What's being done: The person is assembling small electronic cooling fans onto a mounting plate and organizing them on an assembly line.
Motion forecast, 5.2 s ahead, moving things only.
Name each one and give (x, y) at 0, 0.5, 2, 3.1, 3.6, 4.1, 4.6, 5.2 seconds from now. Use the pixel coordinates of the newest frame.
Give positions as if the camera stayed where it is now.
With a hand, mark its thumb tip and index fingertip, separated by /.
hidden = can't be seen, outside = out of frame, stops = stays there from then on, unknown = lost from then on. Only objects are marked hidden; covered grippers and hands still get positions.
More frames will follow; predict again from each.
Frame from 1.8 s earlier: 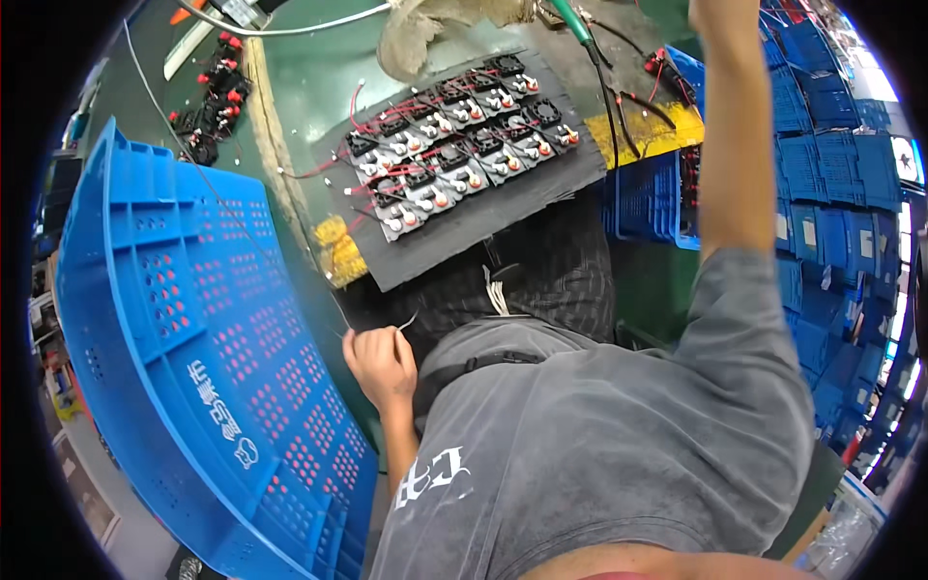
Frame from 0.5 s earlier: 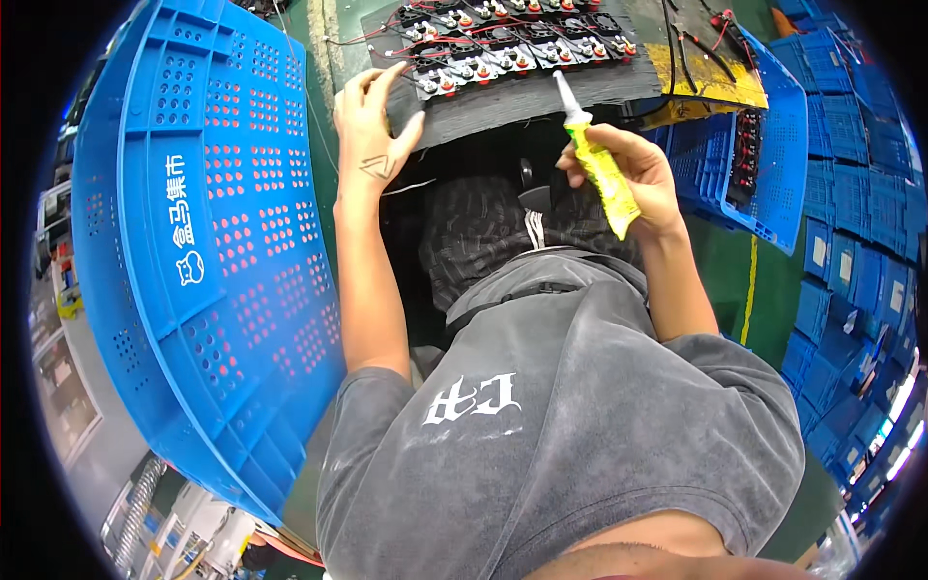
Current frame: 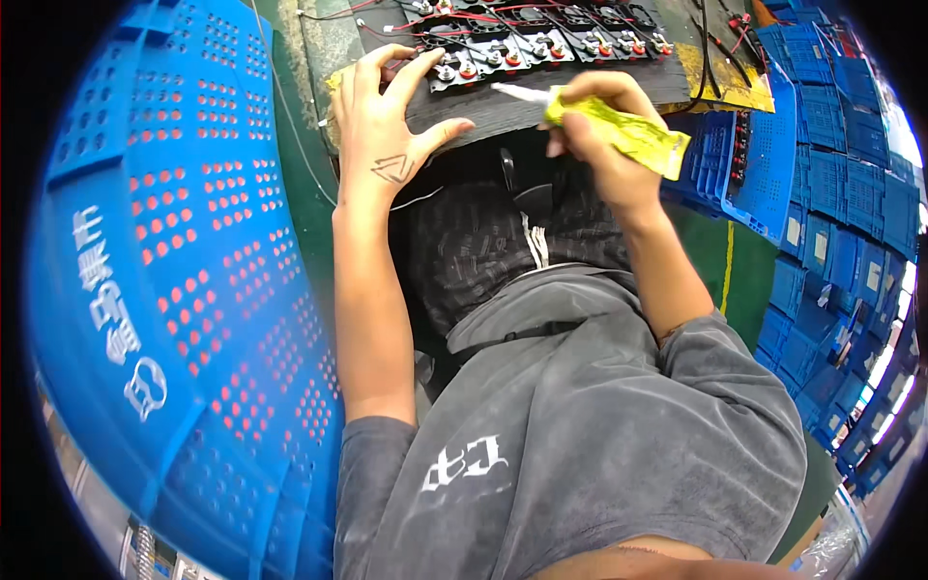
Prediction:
yellow glue tube with white nozzle: (612, 126) (536, 130) (547, 140) (557, 134) (544, 131) (562, 131) (564, 130) (590, 133)
left hand: (466, 124)/(443, 56) (465, 112)/(447, 59) (458, 111)/(443, 63) (495, 129)/(474, 40) (498, 117)/(473, 30) (508, 95)/(495, 18) (505, 96)/(491, 21) (516, 96)/(499, 7)
right hand: (566, 114)/(570, 92) (489, 112)/(493, 86) (515, 106)/(510, 92) (527, 96)/(528, 79) (517, 102)/(518, 77) (534, 102)/(540, 78) (539, 94)/(543, 77) (565, 94)/(570, 80)

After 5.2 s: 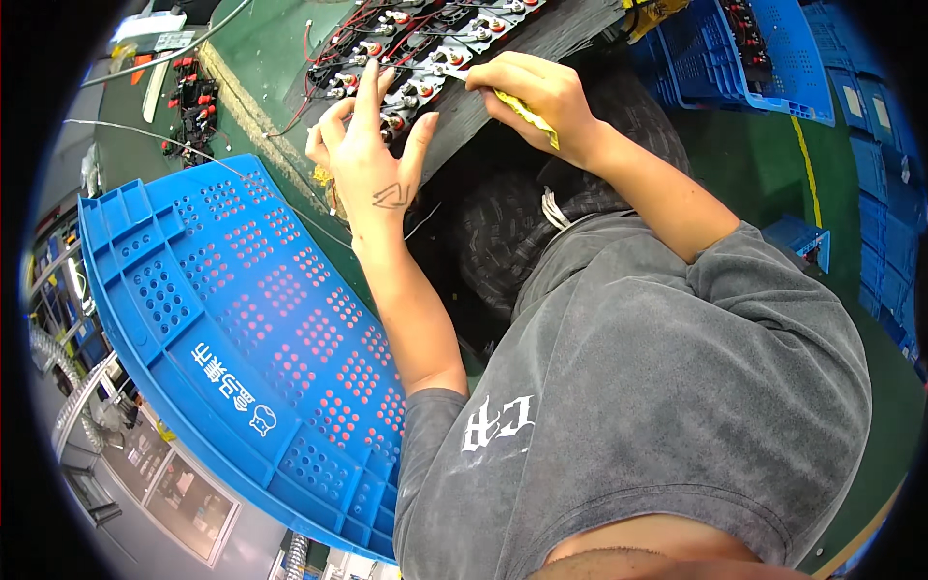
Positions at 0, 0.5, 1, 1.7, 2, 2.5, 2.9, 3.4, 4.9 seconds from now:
yellow glue tube with white nozzle: (523, 112) (513, 105) (509, 109) (521, 104) (521, 101) (527, 95) (522, 99) (547, 82) (559, 72)
left hand: (444, 117)/(378, 62) (474, 104)/(411, 35) (473, 103)/(411, 37) (481, 96)/(419, 26) (480, 98)/(419, 29) (479, 98)/(418, 31) (482, 97)/(421, 31) (504, 85)/(439, 8) (517, 70)/outside
right hand: (484, 89)/(473, 79) (481, 83)/(471, 70) (475, 90)/(464, 74) (486, 81)/(478, 67) (487, 80)/(479, 66) (492, 70)/(486, 59) (484, 76)/(480, 63) (513, 55)/(509, 45) (525, 46)/(522, 35)

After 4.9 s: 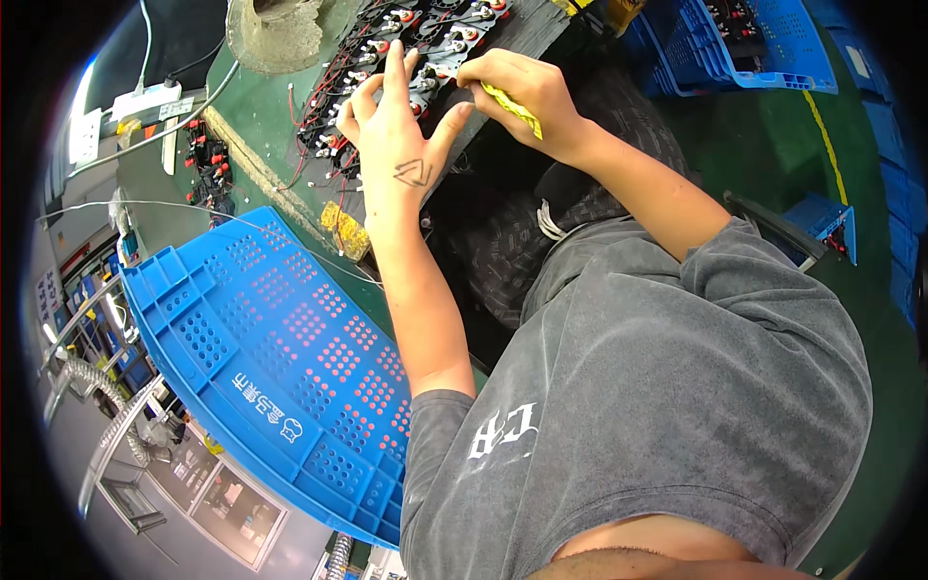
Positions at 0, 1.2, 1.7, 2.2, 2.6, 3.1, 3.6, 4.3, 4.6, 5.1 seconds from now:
yellow glue tube with white nozzle: (509, 104) (504, 109) (520, 92) (524, 80) (521, 86) (538, 73) (532, 75) (550, 65) stops
left hand: (473, 109)/(396, 46) (472, 104)/(397, 47) (463, 97)/(398, 44) (480, 81)/(415, 21) (481, 79)/(415, 21) (481, 80)/(415, 22) (479, 81)/(416, 24) (473, 68)/(414, 20) (498, 50)/outside (505, 49)/outside
right hand: (473, 85)/(465, 77) (468, 90)/(461, 78) (486, 72)/(479, 63) (492, 60)/(483, 48) (488, 64)/(481, 54) (506, 50)/(497, 39) (499, 53)/(493, 41) (518, 40)/(512, 28) stops

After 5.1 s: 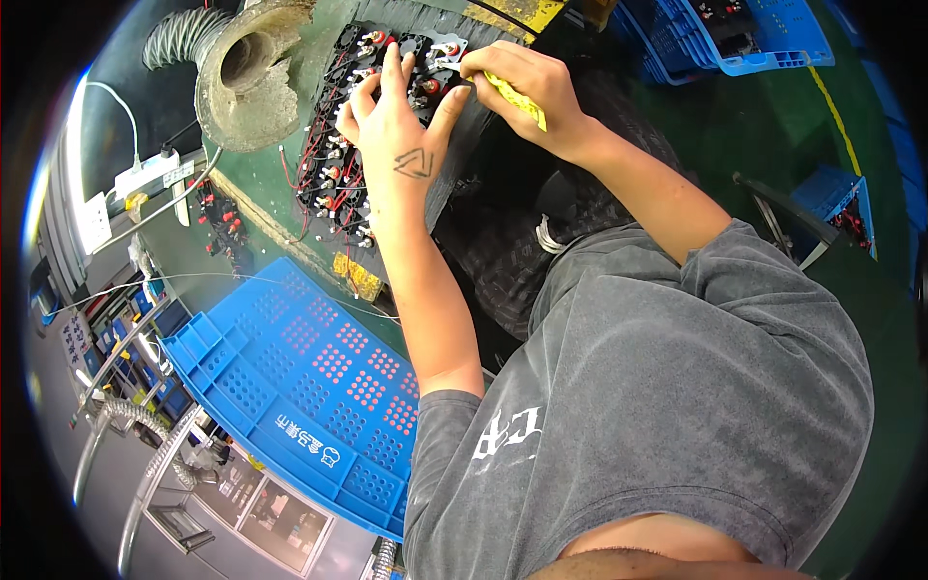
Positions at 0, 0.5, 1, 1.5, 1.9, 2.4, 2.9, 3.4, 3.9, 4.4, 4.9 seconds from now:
yellow glue tube with white nozzle: (513, 96) (513, 99) (519, 83) (522, 82) (556, 55) (438, 138) (369, 205) (375, 202) (375, 204) (380, 194) (378, 191)
right hand: (476, 77)/(469, 67) (477, 79)/(467, 69) (485, 61)/(476, 50) (487, 62)/(478, 51) (512, 38)/(502, 20) (399, 152)/(392, 149) (350, 208)/(332, 210) (357, 202)/(339, 207) (358, 201)/(339, 207) (358, 192)/(343, 196) (358, 191)/(344, 193)

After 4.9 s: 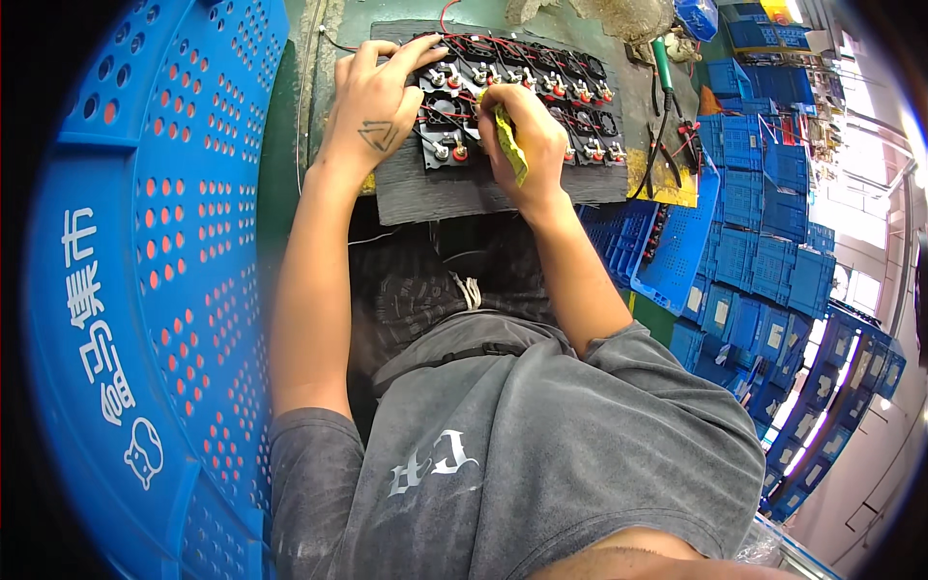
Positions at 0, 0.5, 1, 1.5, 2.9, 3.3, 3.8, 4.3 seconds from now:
yellow glue tube with white nozzle: (509, 141) (503, 143) (499, 145) (538, 139) (538, 143) (543, 136) (534, 137) (538, 147)
right hand: (483, 112)/(488, 100) (477, 112)/(483, 99) (474, 118)/(479, 103) (513, 109)/(520, 99) (517, 112)/(525, 100) (522, 107)/(529, 96) (514, 108)/(520, 99) (518, 113)/(526, 105)

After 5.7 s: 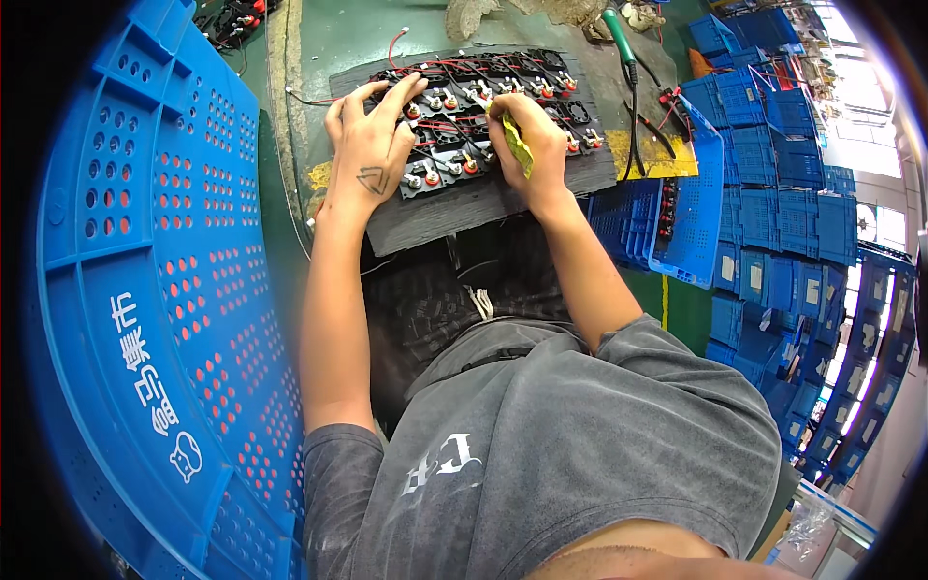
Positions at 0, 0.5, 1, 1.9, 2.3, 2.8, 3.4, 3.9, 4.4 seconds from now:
yellow glue tube with white nozzle: (515, 141) (536, 138) (523, 139) (526, 140) (527, 139) (543, 139) (603, 147) (550, 126) (544, 123)
right hand: (492, 118)/(496, 108) (516, 113)/(521, 103) (503, 117)/(508, 108) (506, 116)/(510, 108) (506, 116)/(510, 108) (520, 113)/(527, 105) (574, 129)/(573, 108) (529, 110)/(536, 92) (523, 110)/(535, 95)

